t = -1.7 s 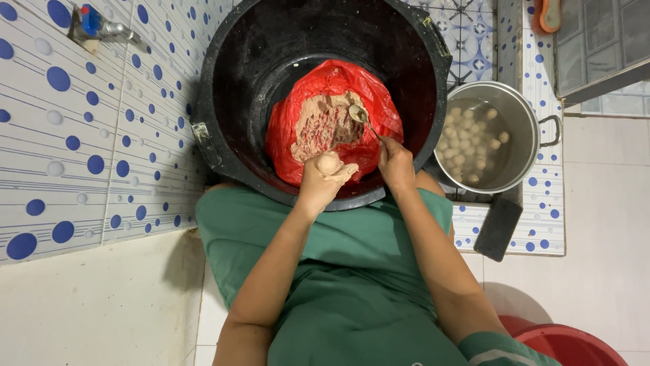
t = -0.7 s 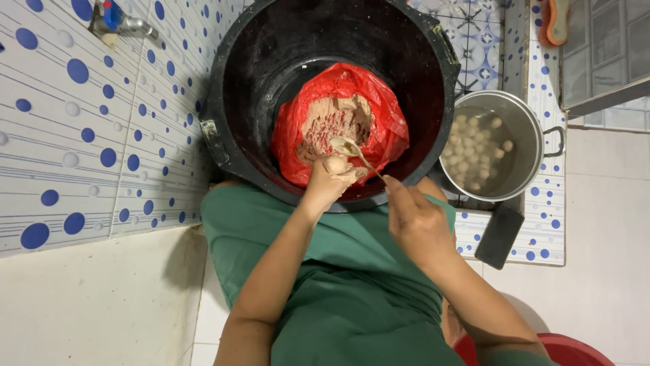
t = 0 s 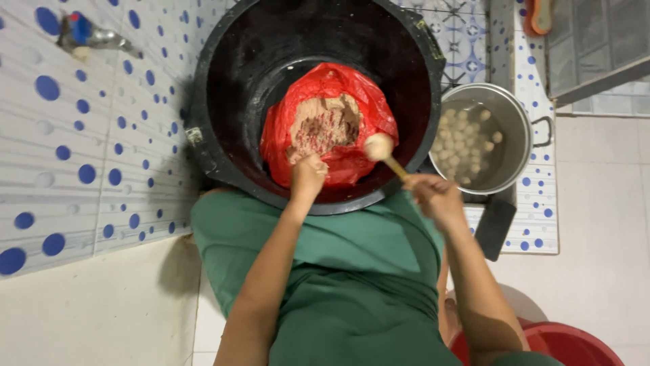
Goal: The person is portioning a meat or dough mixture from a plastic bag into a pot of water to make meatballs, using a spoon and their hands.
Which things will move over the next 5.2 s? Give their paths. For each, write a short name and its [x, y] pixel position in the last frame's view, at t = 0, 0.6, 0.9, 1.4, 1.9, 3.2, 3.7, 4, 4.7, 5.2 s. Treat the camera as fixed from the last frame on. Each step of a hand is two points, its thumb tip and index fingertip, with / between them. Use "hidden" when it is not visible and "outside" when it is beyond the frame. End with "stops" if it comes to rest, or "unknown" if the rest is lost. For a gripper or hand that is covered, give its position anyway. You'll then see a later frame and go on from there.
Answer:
gold metal spoon: [390, 161] [469, 159] [434, 115] [389, 105] [394, 105] [398, 103] [397, 106] [398, 106] [394, 105] [390, 106]
left hand: [322, 165]/[319, 167] [322, 164]/[317, 162] [333, 170]/[324, 165] [324, 156]/[319, 150] [303, 160]/[295, 141] [312, 193]/[316, 176] [341, 168]/[337, 156] [340, 150]/[335, 133] [306, 124]/[309, 116] [314, 116]/[319, 123]
right hand: [415, 185]/[408, 184] [478, 167]/[474, 164] [449, 142]/[446, 134] [403, 125]/[399, 120] [405, 127]/[402, 121] [408, 127]/[405, 122] [406, 129]/[404, 124] [407, 129]/[405, 124] [406, 127]/[402, 121] [401, 126]/[398, 119]

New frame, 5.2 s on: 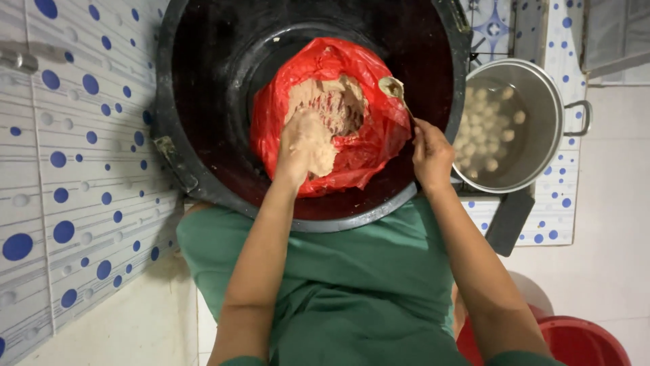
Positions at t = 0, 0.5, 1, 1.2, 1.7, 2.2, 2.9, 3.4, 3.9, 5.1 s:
gold metal spoon: [403, 103] [402, 102] [401, 103] [401, 104] [401, 103] [400, 102] [359, 116] [335, 116] [355, 139] [507, 116]
beige meatball: hidden [314, 129] [313, 128] [310, 126] [318, 125] [318, 126] [317, 121] [310, 120] [338, 127] hidden
left hand: [310, 120]/[317, 128] [344, 134]/[330, 120] [330, 128]/[323, 135] [334, 123]/[327, 122] [335, 125]/[336, 133] [338, 135]/[331, 126] [344, 123]/[332, 110] [332, 119]/[331, 128] [335, 129]/[335, 127] [325, 148]/[317, 121]
right hand: [417, 127]/[412, 119] [419, 127]/[414, 119] [419, 128]/[413, 121] [419, 128]/[414, 122] [418, 128]/[413, 121] [417, 127]/[412, 120] [391, 145]/[381, 137] [367, 146]/[360, 139] [384, 158]/[374, 156] [512, 146]/[509, 140]

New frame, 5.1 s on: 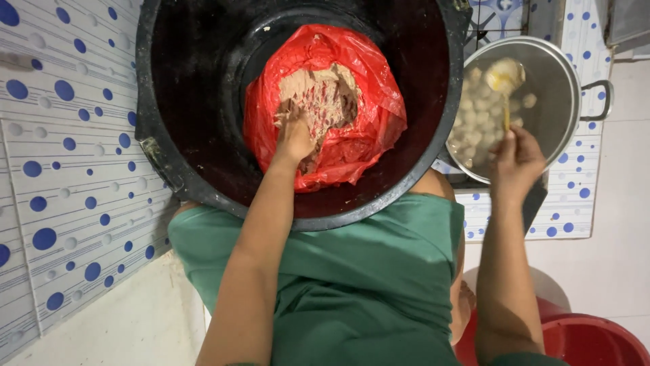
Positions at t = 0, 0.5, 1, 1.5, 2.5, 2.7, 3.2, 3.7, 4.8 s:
gold metal spoon: [506, 100] [376, 98] stops
left hand: [313, 140]/[305, 113] [305, 139]/[307, 138] [305, 147]/[304, 136] [274, 105]/[286, 112] [274, 105]/[294, 125] [307, 115]/[303, 108] [318, 130]/[311, 126] [316, 136]/[309, 131] [309, 128]/[301, 127]
right hand: [511, 133]/[509, 126] [393, 128]/[387, 119] stops

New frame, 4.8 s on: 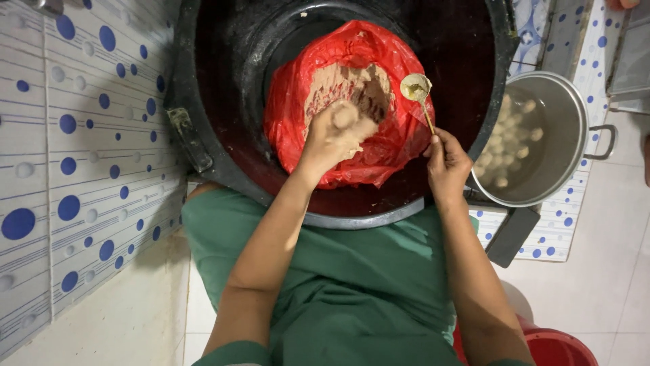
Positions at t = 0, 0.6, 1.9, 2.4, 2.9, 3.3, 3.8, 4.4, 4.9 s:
gold metal spoon: [424, 107] [397, 115] [375, 131] [446, 137] [518, 155] [530, 127] [431, 106] [431, 104] [438, 107]
beige meatball: [344, 116] [341, 124] [349, 120] [433, 115] [507, 144] hidden hidden hidden hidden
left hand: [369, 127]/[358, 125] [368, 133]/[357, 134] [374, 127]/[367, 125] [344, 122]/[343, 119] [327, 125]/[335, 121] [334, 126]/[338, 120] [335, 128]/[334, 122] [327, 144]/[327, 139] [338, 121]/[338, 113]
right hand: [438, 137]/[432, 129] [424, 150]/[416, 142] [400, 166]/[393, 156] [468, 169]/[462, 163] [528, 177]/[524, 170] [534, 159]/[533, 149] [445, 136]/[440, 128] [445, 135]/[441, 126] [450, 137]/[446, 129]

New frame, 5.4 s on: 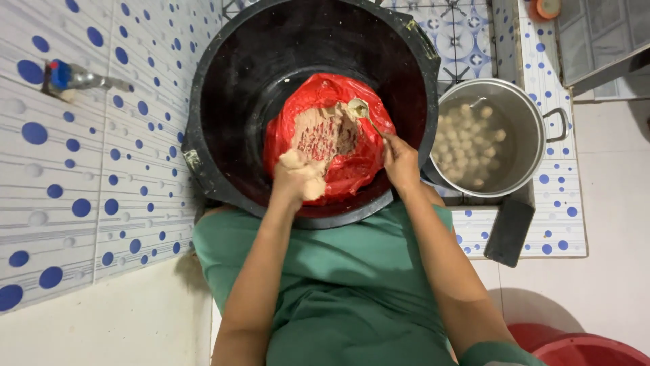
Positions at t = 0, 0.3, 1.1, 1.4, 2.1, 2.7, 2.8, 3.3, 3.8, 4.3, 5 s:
gold metal spoon: [369, 120] [370, 119] [368, 119] [367, 119] [366, 119] [365, 118] [354, 125] [322, 157] [341, 170] [472, 146] [418, 136]
beige meatball: hidden hidden hidden [309, 170] [307, 170] [307, 166] [306, 167] [306, 164] [325, 163] [462, 132] hidden
left hand: [320, 163]/[308, 156] [312, 154]/[324, 162] [321, 171]/[318, 173] [339, 177]/[328, 170] [332, 178]/[325, 162] [329, 170]/[322, 156] [332, 176]/[321, 159] [337, 173]/[327, 162] [324, 167]/[325, 166] [324, 165]/[324, 164] [322, 148]/[308, 145]
right hand: [385, 138]/[381, 133] [385, 139]/[380, 132] [384, 138]/[380, 133] [383, 139]/[380, 133] [383, 139]/[379, 134] [385, 140]/[380, 135] [377, 148]/[372, 144] [354, 184]/[348, 176] [367, 184]/[360, 183] [484, 162]/[482, 158] [438, 157]/[434, 160]

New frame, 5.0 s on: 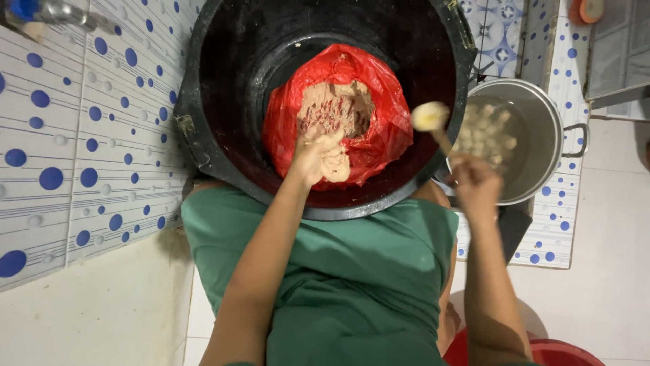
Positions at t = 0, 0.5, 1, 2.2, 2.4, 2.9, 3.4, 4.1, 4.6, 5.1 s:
gold metal spoon: [440, 136] [355, 172] [380, 131] [385, 118] [384, 117] [385, 118] [360, 140] [357, 169] [483, 158] [492, 134]
beige meatball: hidden hidden hidden hidden [327, 141] [327, 144] [332, 147] [340, 158] [471, 148] hidden
left hand: [339, 137]/[324, 132] [359, 149]/[349, 128] [324, 129]/[312, 135] [335, 133]/[335, 132] [348, 143]/[343, 135] [343, 142]/[339, 140] [356, 163]/[349, 152] [334, 156]/[333, 148] [331, 147]/[325, 153] [335, 151]/[323, 142]
right hand: [457, 162]/[451, 165] [373, 182]/[364, 182] [397, 151]/[393, 147] [398, 142]/[394, 136] [397, 141]/[394, 136] [397, 142]/[394, 137] [388, 171]/[381, 161] [384, 188]/[378, 186] [493, 175]/[490, 168] [499, 160]/[496, 155]

